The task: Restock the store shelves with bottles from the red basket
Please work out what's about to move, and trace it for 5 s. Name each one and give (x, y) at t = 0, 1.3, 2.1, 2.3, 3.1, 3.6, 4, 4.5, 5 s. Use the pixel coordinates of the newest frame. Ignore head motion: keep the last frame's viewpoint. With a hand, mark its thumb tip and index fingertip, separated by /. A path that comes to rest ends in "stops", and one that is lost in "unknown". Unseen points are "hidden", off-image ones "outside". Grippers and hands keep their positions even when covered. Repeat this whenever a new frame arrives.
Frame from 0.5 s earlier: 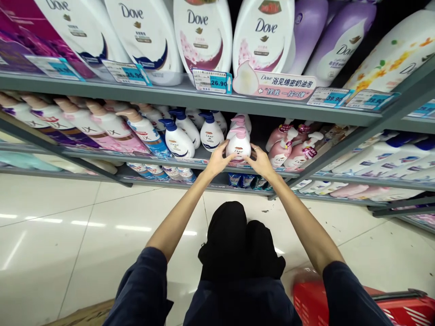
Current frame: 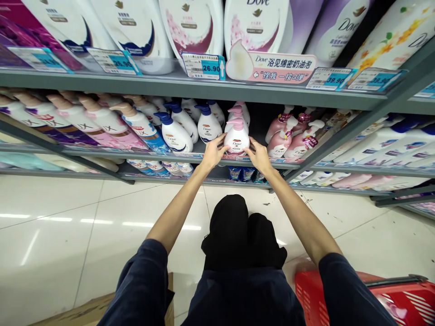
left hand: (233, 145)/(229, 133) (237, 158)/(240, 158) (236, 156)/(238, 158) stops
right hand: (242, 147)/(245, 136) (254, 160)/(250, 160) (254, 160)/(252, 161) (254, 160)/(252, 162) (254, 160)/(253, 161) (252, 158)/(251, 157) (252, 158)/(250, 160) stops

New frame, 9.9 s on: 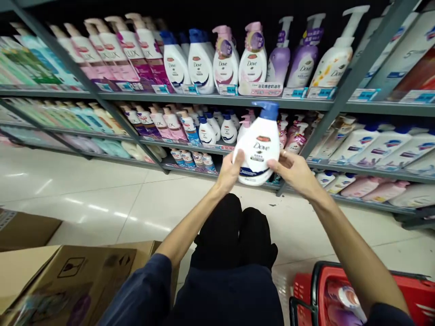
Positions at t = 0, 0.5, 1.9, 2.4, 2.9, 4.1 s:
white Dove bottle with blue pump: (258, 149) (235, 125) (224, 131) (227, 136) stops
left hand: (241, 149)/(252, 149) (220, 126)/(227, 126) (221, 133)/(219, 126) (225, 137)/(222, 133) (225, 137)/(222, 132) (209, 146)/(210, 144)
right hand: (267, 161)/(264, 150) (237, 127)/(240, 124) (226, 133)/(228, 127) (229, 138)/(235, 133) (229, 138)/(234, 134) (220, 147)/(222, 145)

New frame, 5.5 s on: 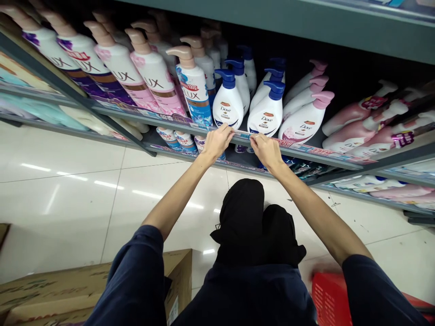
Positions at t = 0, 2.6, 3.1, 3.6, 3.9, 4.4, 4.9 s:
left hand: (233, 134)/(233, 133) (283, 224)/(272, 224) (209, 238)/(212, 235) unknown

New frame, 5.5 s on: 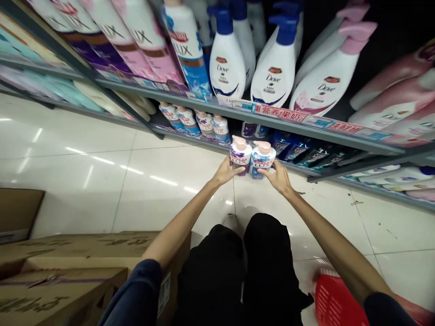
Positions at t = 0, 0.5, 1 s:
purple and blue LUX twin pack: (251, 158) (249, 137) (250, 135)
left hand: (246, 167)/(239, 155) (247, 144)/(238, 134) (249, 142)/(241, 131)
right hand: (258, 168)/(265, 162) (255, 147)/(262, 135) (253, 144)/(264, 132)

